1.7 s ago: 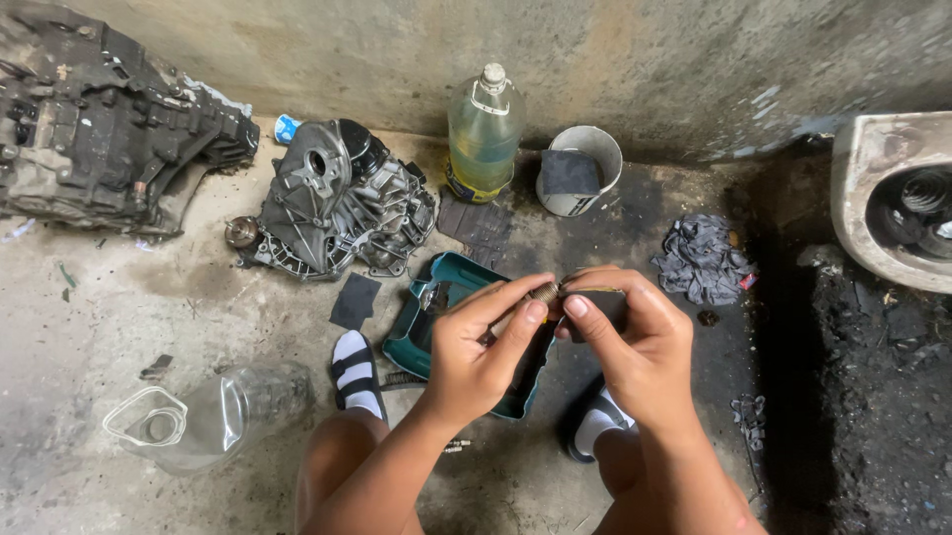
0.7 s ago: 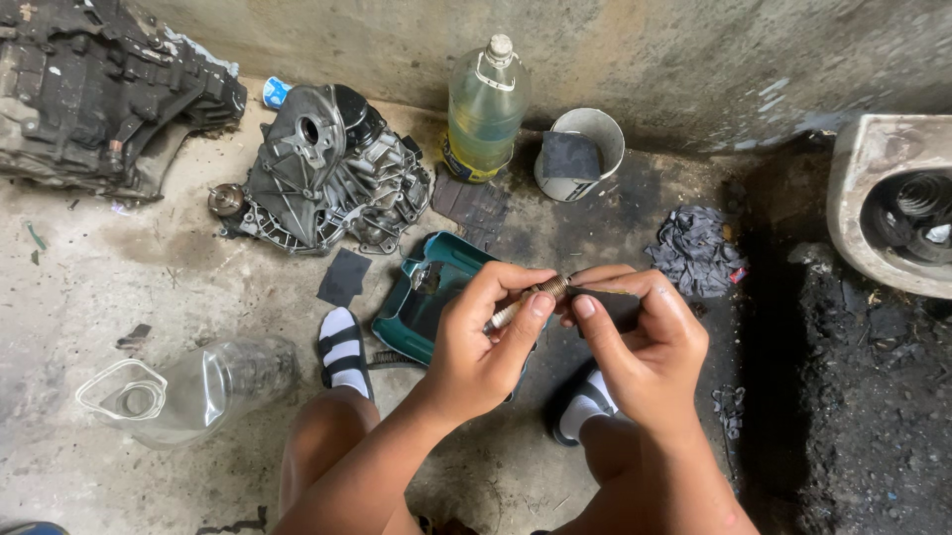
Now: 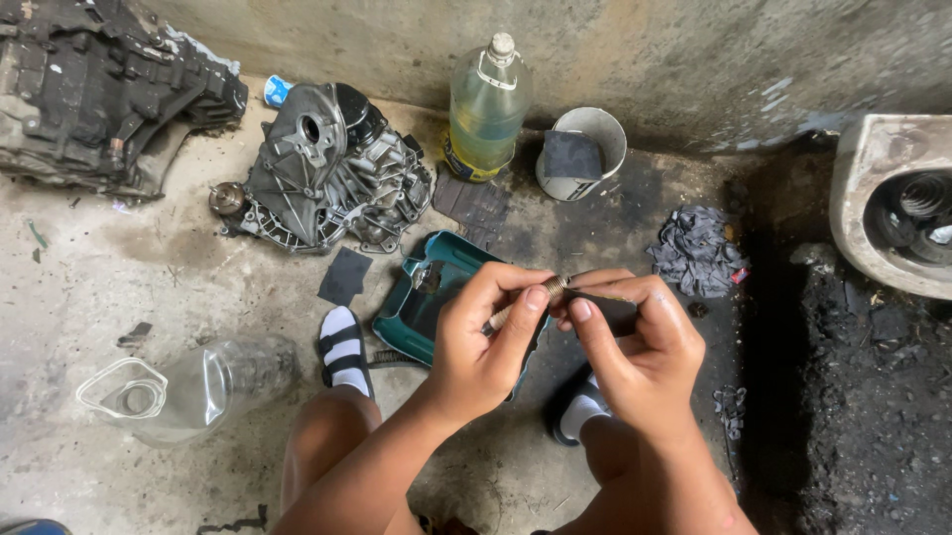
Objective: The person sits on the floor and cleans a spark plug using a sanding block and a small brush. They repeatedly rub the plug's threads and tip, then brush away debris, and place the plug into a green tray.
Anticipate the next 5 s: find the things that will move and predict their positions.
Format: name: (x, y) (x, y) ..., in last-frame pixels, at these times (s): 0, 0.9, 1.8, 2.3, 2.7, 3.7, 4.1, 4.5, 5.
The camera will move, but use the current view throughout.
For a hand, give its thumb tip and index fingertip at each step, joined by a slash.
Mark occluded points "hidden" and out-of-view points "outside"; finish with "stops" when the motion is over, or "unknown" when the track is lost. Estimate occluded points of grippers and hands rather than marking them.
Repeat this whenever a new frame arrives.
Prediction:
spark plug with white insulator: (527, 303) (533, 307) (539, 312) (540, 311) (542, 313) (549, 312) (543, 312) (536, 306) (549, 292)
left hand: (538, 298)/(546, 284) (553, 309)/(545, 279) (567, 312)/(554, 280) (564, 310)/(560, 283) (562, 312)/(563, 285) (562, 312)/(554, 292) (565, 315)/(543, 295) (554, 317)/(544, 291) (537, 298)/(544, 294)
right hand: (578, 303)/(586, 299) (578, 302)/(596, 295) stops

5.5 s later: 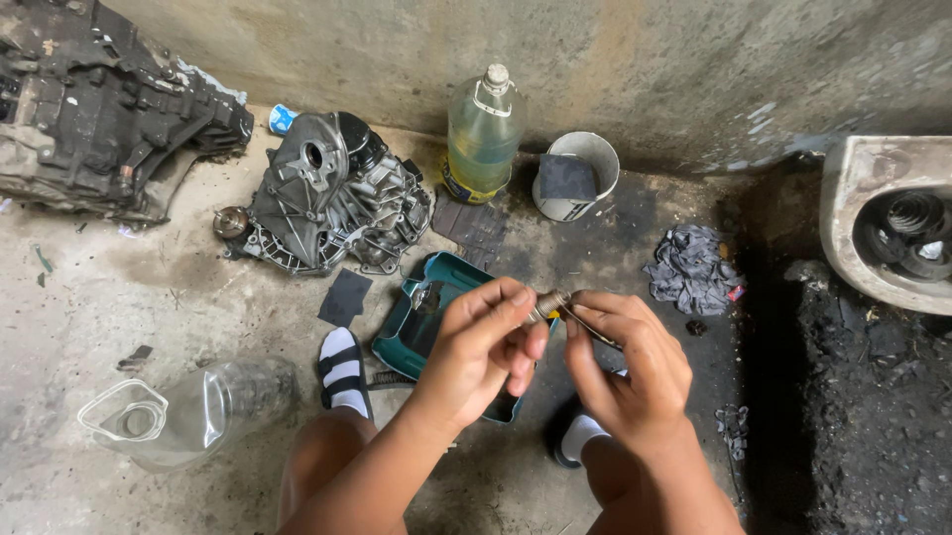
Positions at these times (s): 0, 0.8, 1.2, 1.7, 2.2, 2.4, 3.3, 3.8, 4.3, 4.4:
spark plug with white insulator: (538, 309) (544, 307) (547, 307) (551, 309) (550, 312) (545, 320) (547, 310) (555, 298) (543, 309) (546, 306)
left hand: (518, 294)/(529, 310) (529, 308)/(530, 312) (532, 308)/(532, 314) (544, 319)/(540, 314) (554, 333)/(543, 312) (558, 334)/(546, 311) (546, 332)/(550, 314) (551, 320)/(549, 309) (546, 326)/(540, 308) (538, 320)/(539, 309)

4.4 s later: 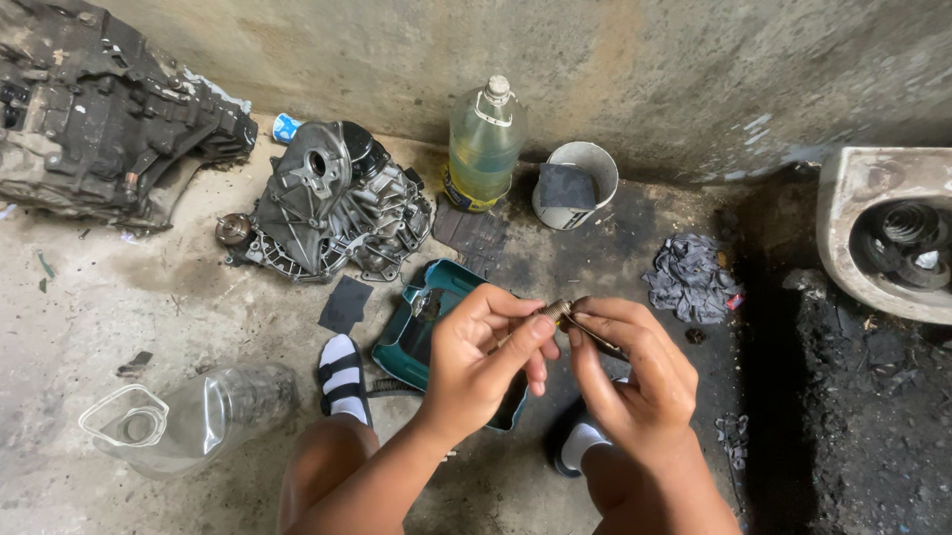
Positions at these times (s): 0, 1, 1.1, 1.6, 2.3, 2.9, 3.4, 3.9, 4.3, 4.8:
left hand: (538, 328)/(539, 316) (540, 327)/(537, 316) (543, 328)/(539, 318) (554, 334)/(538, 319) (550, 333)/(552, 326) (527, 321)/(524, 297) (519, 309)/(525, 314) (522, 317)/(526, 321) (526, 319)/(531, 323) (551, 337)/(536, 325)

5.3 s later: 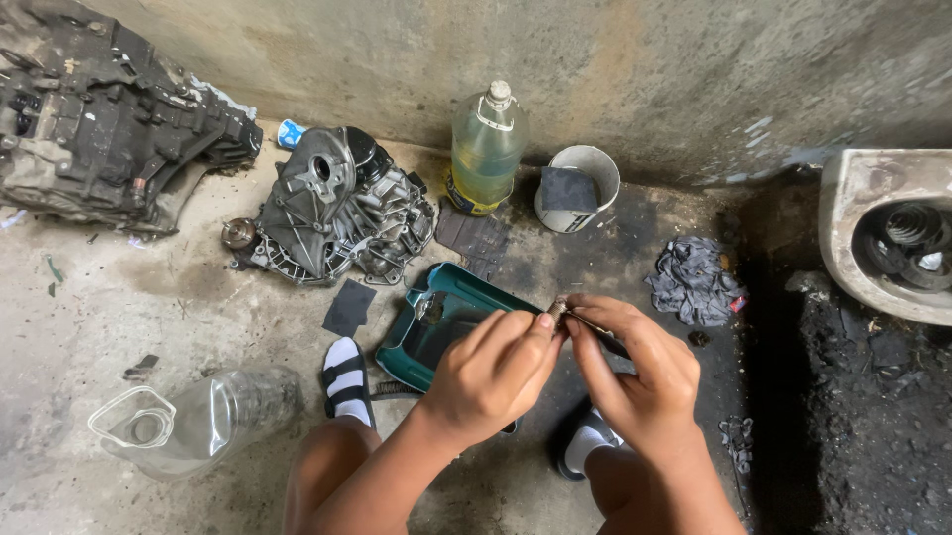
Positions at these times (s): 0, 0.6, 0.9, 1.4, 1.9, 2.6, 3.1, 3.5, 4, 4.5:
spark plug with white insulator: (553, 312) (542, 326) (546, 320) (529, 337) (547, 314) (546, 321) (518, 295) (482, 282) (463, 367) (463, 368)
folded black sandpaper: (601, 336) (597, 338) (598, 340) (585, 342) (597, 345) (598, 345) (632, 330) (650, 306) (710, 294) (705, 299)
left hand: (556, 331)/(545, 323) (552, 345)/(536, 326) (535, 333)/(529, 325) (520, 313)/(521, 328) (532, 317)/(530, 318) (548, 342)/(540, 320) (517, 312)/(536, 295) (485, 261)/(504, 280) (475, 356)/(464, 370) (472, 342)/(464, 333)
right hand: (575, 321)/(584, 308) (572, 330)/(582, 316) (573, 331)/(586, 319) (565, 334)/(580, 318) (571, 333)/(584, 321) (572, 332)/(584, 320) (600, 309)/(612, 299) (616, 275)/(627, 276) (684, 274)/(689, 276) (683, 286)/(688, 283)

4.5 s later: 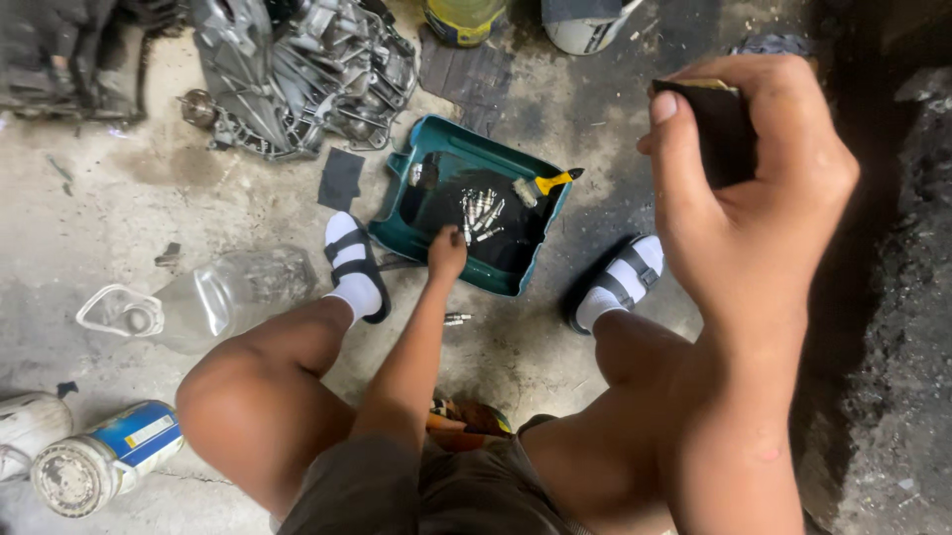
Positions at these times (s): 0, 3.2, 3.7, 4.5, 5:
folded black sandpaper: (717, 131) (629, 116) (666, 172) (734, 277) (598, 151)
spark plug with white insulator: (454, 321) (454, 321) (454, 321) (432, 261) (407, 191)
left hand: (472, 205)/(465, 195) (507, 415)/(490, 371) (469, 322)/(458, 294) (468, 306)/(465, 285) (406, 169)/(407, 146)
right hand: (687, 114)/(692, 109) (598, 118)/(616, 104) (621, 207)/(635, 180) (677, 262)/(685, 225) (557, 142)/(568, 135)

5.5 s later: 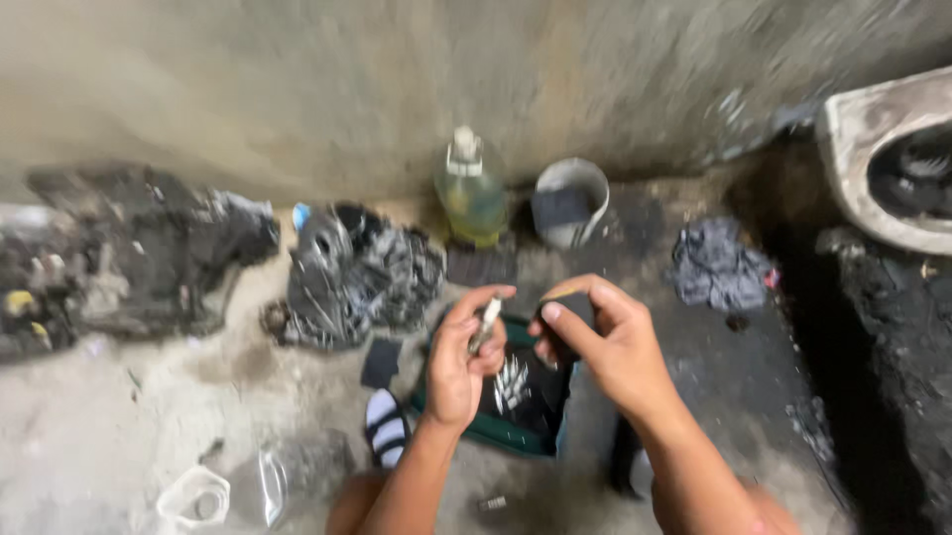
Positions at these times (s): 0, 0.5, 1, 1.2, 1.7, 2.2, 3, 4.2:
folded black sandpaper: (553, 330) (589, 349) (593, 350) (595, 352) (593, 365) (602, 375) (601, 342) (601, 347)
spark plug with white insulator: (485, 325) (525, 331) (531, 333) (533, 330) (534, 340) (543, 344) (534, 335) (543, 350)
left hand: (476, 312)/(508, 289) (500, 343)/(529, 343) (523, 341)/(531, 345) (531, 345)/(533, 338) (529, 350)/(534, 337) (542, 359)/(538, 346) (542, 361)/(534, 332) (538, 340)/(532, 356)
right hand: (545, 309)/(543, 308) (563, 352)/(561, 341) (564, 354)/(574, 339) (562, 348)/(572, 340) (559, 355)/(573, 350) (566, 362)/(581, 357) (572, 344)/(588, 294) (569, 337)/(575, 330)

